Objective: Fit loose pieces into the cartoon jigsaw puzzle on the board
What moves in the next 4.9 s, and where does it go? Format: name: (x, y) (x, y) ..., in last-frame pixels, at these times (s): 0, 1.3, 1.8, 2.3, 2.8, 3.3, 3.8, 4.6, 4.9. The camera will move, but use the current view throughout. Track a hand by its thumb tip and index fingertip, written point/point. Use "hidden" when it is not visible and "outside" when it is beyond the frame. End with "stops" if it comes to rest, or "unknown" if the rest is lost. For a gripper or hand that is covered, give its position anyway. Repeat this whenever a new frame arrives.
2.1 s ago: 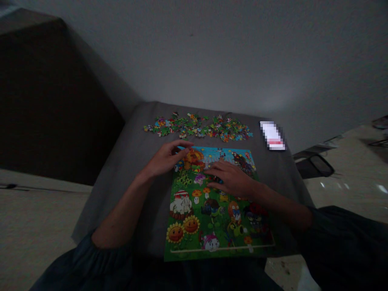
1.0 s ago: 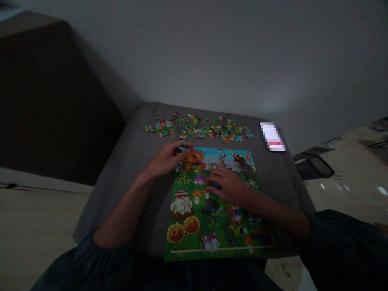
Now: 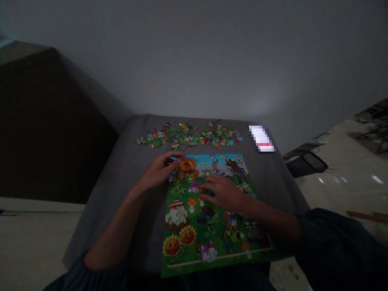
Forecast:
dark green jigsaw piece: hidden hidden (170, 146) (171, 143) (231, 177) (195, 158) (187, 153) stops
left hand: (183, 160)/(185, 156) (171, 151)/(169, 148) (177, 150)/(175, 144) (178, 146)/(175, 141) (230, 182)/(236, 176) (200, 161)/(194, 153) (188, 151)/(182, 148) (191, 151)/(184, 150) (190, 153)/(185, 150)
right hand: (200, 196)/(199, 191) (244, 151)/(238, 149) (250, 155)/(245, 154) (255, 157)/(249, 155) (236, 184)/(229, 169) (239, 182)/(230, 180) (240, 194)/(239, 196) (235, 195)/(234, 193) (235, 198)/(233, 191)

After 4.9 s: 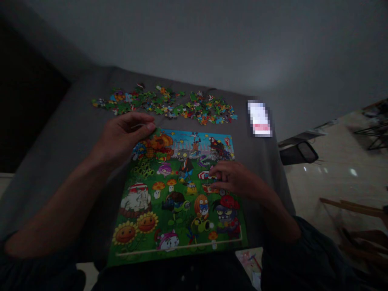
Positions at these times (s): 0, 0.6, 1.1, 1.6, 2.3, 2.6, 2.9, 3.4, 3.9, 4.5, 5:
dark green jigsaw piece: (155, 128) (190, 166) (194, 168) (192, 172) (218, 200) (219, 204) (216, 203) (216, 200) (209, 198) (212, 197) (213, 197)
left hand: (157, 127)/(152, 122) (189, 172)/(191, 162) (190, 165)/(195, 162) (189, 175)/(190, 172) (220, 206)/(217, 199) (220, 210)/(219, 201) (216, 207)/(215, 207) (214, 201)/(218, 204) (206, 199)/(205, 196) (210, 199)/(203, 198) (210, 200)/(202, 198)
right hand: (210, 186)/(209, 179) (199, 184)/(191, 160) (196, 180)/(195, 170) (209, 166)/(202, 163) (224, 152)/(216, 152) (226, 152)/(217, 150) (227, 152)/(218, 150) (226, 153)/(217, 151) (226, 154)/(216, 153) stops

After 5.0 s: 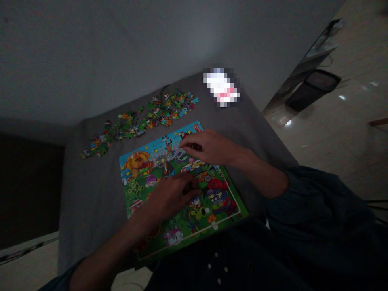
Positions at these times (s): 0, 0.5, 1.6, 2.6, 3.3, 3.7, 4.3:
orange and blue jigsaw piece: hidden hidden hidden (164, 125) (120, 177) (121, 181) (123, 181)
left hand: (198, 190)/(193, 191) (200, 190)/(194, 191) (172, 170)/(168, 175) (93, 160)/(102, 157) (107, 165)/(115, 160) stops
right hand: (184, 149)/(178, 150) (184, 150)/(179, 151) (191, 131)/(186, 131) (164, 129)/(161, 120) (129, 182)/(121, 185) (130, 182)/(120, 185) (128, 186)/(119, 182)

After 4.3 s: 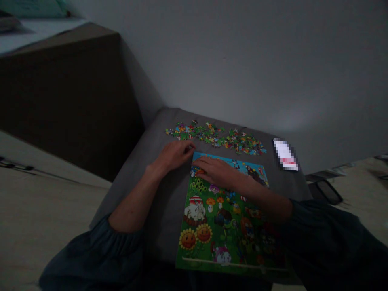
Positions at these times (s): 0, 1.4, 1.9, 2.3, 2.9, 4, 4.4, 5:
right hand: (197, 176)/(191, 167) (198, 173)/(192, 167) (202, 164)/(193, 163) (201, 166)/(197, 168) (198, 169)/(193, 168) (197, 170)/(191, 165) (202, 160)/(197, 157) (196, 163)/(197, 163)

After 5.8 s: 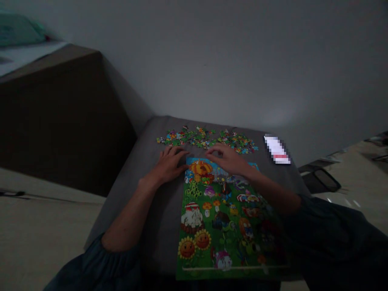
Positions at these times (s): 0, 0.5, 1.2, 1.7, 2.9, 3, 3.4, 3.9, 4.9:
red, white and green jigsaw piece: hidden (165, 144) (169, 143) (191, 169) (189, 209) (189, 210) (192, 211) (193, 211) (196, 210)
left hand: (186, 165)/(189, 154) (171, 149)/(165, 140) (174, 147)/(171, 140) (194, 175)/(190, 166) (189, 214)/(189, 200) (189, 214)/(189, 200) (199, 218)/(193, 202) (203, 219)/(196, 200) (199, 231)/(202, 211)
right hand: (206, 158)/(204, 159) (265, 161)/(260, 161) (266, 167)/(259, 167) (262, 170)/(256, 169) (259, 177)/(251, 175) stops

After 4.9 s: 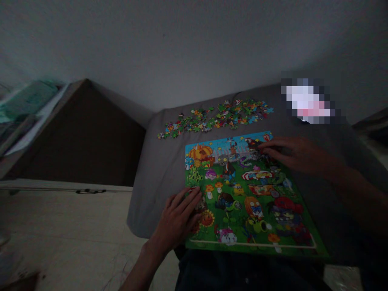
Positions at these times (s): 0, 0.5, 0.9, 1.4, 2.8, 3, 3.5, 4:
green and white jigsaw piece: (161, 135) (161, 135) (161, 135) (161, 135) (160, 135) (160, 136) (172, 166) (194, 186)
left hand: (197, 212)/(201, 194) (196, 208)/(199, 193) (196, 210)/(201, 195) (187, 204)/(193, 188) (160, 138)/(153, 132) (160, 139)/(154, 134) (173, 171)/(167, 167) (196, 193)/(189, 190)

